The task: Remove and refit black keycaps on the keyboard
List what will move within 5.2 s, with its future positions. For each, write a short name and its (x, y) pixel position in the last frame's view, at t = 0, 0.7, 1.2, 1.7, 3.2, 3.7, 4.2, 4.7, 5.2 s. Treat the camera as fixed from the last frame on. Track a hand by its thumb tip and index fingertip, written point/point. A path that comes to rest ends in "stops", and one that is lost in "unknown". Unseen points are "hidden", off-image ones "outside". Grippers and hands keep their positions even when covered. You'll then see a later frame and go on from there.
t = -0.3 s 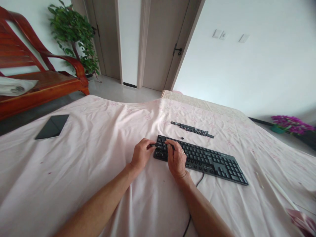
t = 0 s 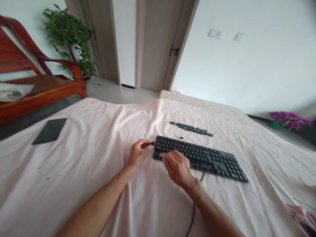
wire keycap puller with black handle: (164, 158) (159, 171) (159, 171) (159, 171) (163, 170) (177, 157) (173, 154) (173, 156) (159, 175)
right hand: (164, 160)/(161, 157) (166, 164)/(163, 159) (167, 160)/(163, 154) (165, 156)/(161, 152) (167, 171)/(165, 171) (174, 155)/(172, 154) (170, 152)/(168, 151) (171, 155)/(168, 154) (168, 150)/(159, 146)

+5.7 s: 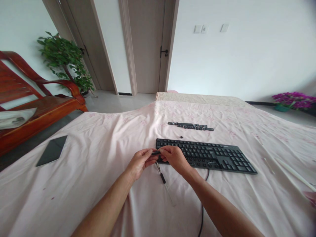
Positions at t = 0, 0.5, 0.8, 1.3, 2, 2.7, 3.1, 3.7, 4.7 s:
wide black keycap: (156, 153) (156, 155) (160, 155) (163, 154) (159, 155) stops
left hand: (153, 150)/(155, 150) (154, 151)/(154, 150) (153, 149)/(155, 149) (159, 168)/(159, 170) (154, 158)/(157, 153) (156, 158)/(159, 155) (156, 159)/(159, 156) (155, 161)/(159, 156) (151, 156)/(154, 157)
right hand: (160, 150)/(157, 152) (160, 153)/(157, 155) (162, 156)/(159, 153) (166, 155)/(163, 153) (165, 156)/(163, 159) (164, 156)/(161, 156) (164, 158)/(161, 158) (174, 159)/(165, 156) (188, 138)/(185, 137)

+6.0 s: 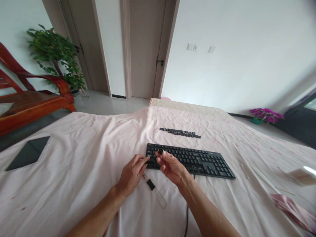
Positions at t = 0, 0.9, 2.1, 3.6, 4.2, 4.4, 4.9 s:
wire keycap puller with black handle: (151, 184) (151, 184) (151, 184) (151, 184) (151, 186) (145, 184) (126, 151)
small black keycap: (160, 151) (150, 161) (157, 160) stops
left hand: (145, 165)/(150, 158) (149, 162)/(150, 160) (142, 160)/(144, 157) (142, 163)/(147, 159) (155, 197)/(155, 185) (149, 195)/(147, 186) (129, 152)/(130, 146)
right hand: (162, 153)/(160, 153) (154, 161)/(151, 162) (159, 160)/(157, 159) (159, 167)/(155, 167) (167, 165)/(161, 161) (167, 170)/(162, 159) (172, 174)/(168, 146)

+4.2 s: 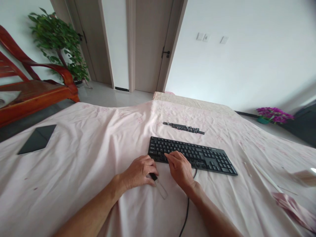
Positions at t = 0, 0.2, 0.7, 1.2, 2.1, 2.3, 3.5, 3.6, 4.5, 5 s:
wire keycap puller with black handle: (154, 176) (148, 174) (129, 142) (136, 136) stops
small black keycap: (173, 126) (173, 126) (173, 126) (173, 126) (173, 126) (173, 126) (171, 133) (172, 133) (164, 154) (163, 154)
left hand: (157, 187)/(158, 176) (152, 185)/(150, 176) (133, 143)/(134, 138) (145, 141)/(148, 137) (147, 145)/(152, 142) stops
right hand: (170, 158)/(165, 154) (170, 163)/(166, 153) (175, 167)/(172, 140) (178, 163)/(175, 141) (180, 125)/(178, 126) (178, 125)/(176, 127) (172, 132)/(171, 132) (172, 132)/(171, 132) (165, 156)/(163, 154) (165, 155)/(164, 157)

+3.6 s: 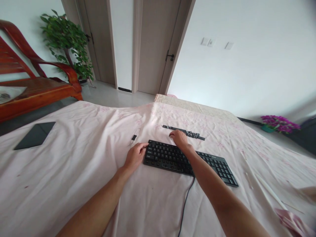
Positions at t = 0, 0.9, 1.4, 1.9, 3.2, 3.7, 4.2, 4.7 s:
small black keycap: (171, 137) (160, 158) stops
right hand: (171, 136)/(170, 135) (162, 161)/(160, 159) (161, 160)/(161, 161) (161, 160)/(160, 162) (179, 148)/(174, 144) (182, 132)/(179, 132) (177, 131)/(176, 132) (173, 135)/(173, 135)

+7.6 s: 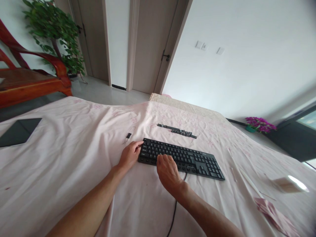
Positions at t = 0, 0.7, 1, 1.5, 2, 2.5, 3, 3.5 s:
small black keycap: (172, 131) (172, 131) (172, 131) (173, 133) (169, 137) (169, 141) (163, 157) (162, 157)
right hand: (163, 165)/(159, 165) (180, 136)/(176, 133) (177, 131)/(174, 129) (174, 133)/(173, 133) (170, 136)/(169, 136) (170, 141)/(167, 138) (164, 159)/(163, 159) (163, 160)/(163, 161)

